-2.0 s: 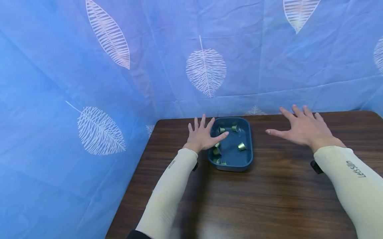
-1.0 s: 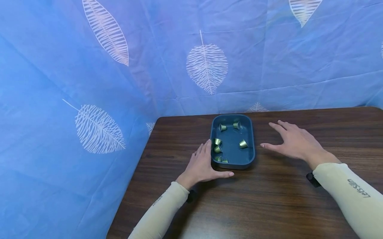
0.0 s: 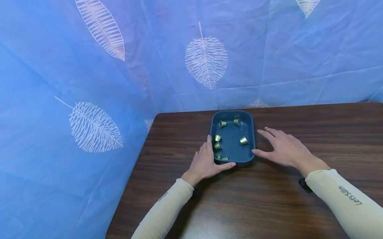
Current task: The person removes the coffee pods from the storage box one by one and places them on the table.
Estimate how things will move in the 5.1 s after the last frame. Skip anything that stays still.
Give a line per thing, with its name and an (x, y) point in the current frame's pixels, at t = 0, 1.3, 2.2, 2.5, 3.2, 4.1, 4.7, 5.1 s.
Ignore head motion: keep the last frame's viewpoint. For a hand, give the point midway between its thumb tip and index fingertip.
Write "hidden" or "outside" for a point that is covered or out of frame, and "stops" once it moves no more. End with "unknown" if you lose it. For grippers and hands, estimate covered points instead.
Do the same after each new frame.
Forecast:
green metallic coffee pod: (244, 141) (244, 141) (244, 141) (244, 141) (244, 141) (242, 142) (246, 134) (270, 131)
right hand: (260, 141) (260, 142) (260, 142) (260, 141) (245, 142) (245, 141) (248, 136) (273, 134)

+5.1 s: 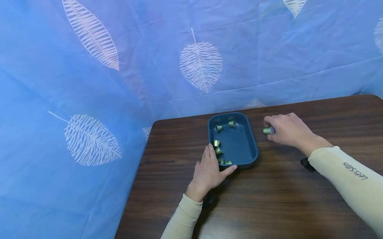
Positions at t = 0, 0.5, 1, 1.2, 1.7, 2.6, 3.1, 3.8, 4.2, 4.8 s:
green metallic coffee pod: (269, 131) (304, 141) (303, 146) (303, 146) (304, 147) stops
right hand: (272, 134) (305, 138) (306, 145) (306, 145) (298, 138) (239, 141) (229, 149) (223, 150) stops

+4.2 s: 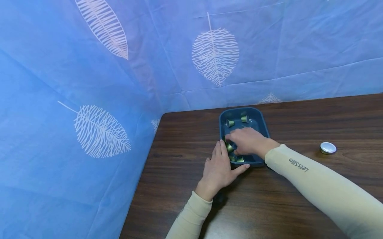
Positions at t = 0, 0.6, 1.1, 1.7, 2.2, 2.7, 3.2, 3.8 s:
green metallic coffee pod: (230, 147) (231, 150) (233, 148) (238, 146) (233, 145) (234, 145) (237, 143) (250, 142)
right hand: (233, 147) (234, 148) (236, 146) (245, 148) (239, 146) (242, 148) (246, 145) (252, 144)

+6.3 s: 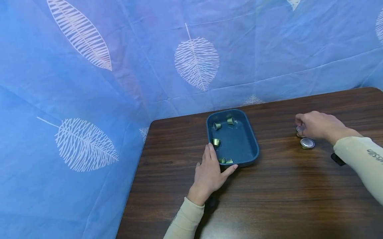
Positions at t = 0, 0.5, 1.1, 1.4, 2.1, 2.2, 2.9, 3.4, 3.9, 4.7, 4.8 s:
right hand: (305, 131) (304, 131) (300, 123) (287, 117) (242, 128) (237, 130) (225, 139) (222, 139) (220, 140) stops

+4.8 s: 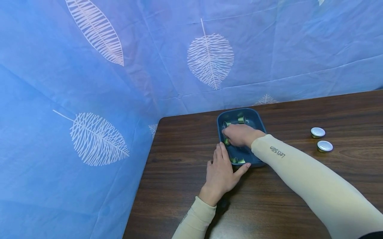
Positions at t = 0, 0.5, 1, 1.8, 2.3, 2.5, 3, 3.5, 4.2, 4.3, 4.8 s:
green metallic coffee pod: (227, 141) (231, 140) (236, 133) (269, 117) (292, 120) (297, 122) (299, 128) (300, 131) stops
right hand: (230, 139) (232, 134) (238, 134) (271, 120) (293, 121) (298, 122) (300, 126) (301, 128) (301, 126) (300, 125) (287, 118)

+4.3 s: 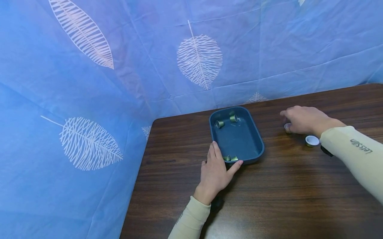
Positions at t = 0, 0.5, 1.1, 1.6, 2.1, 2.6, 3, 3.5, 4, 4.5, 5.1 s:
green metallic coffee pod: (235, 158) (235, 158) (235, 158) (235, 158) (235, 158) (235, 158) (235, 158) (234, 158) (235, 157) (236, 153) (245, 132)
right hand: (289, 122) (276, 116) (256, 121) (246, 132) (242, 145) (238, 156) (237, 159) (240, 160) (240, 158) (240, 155) (248, 135)

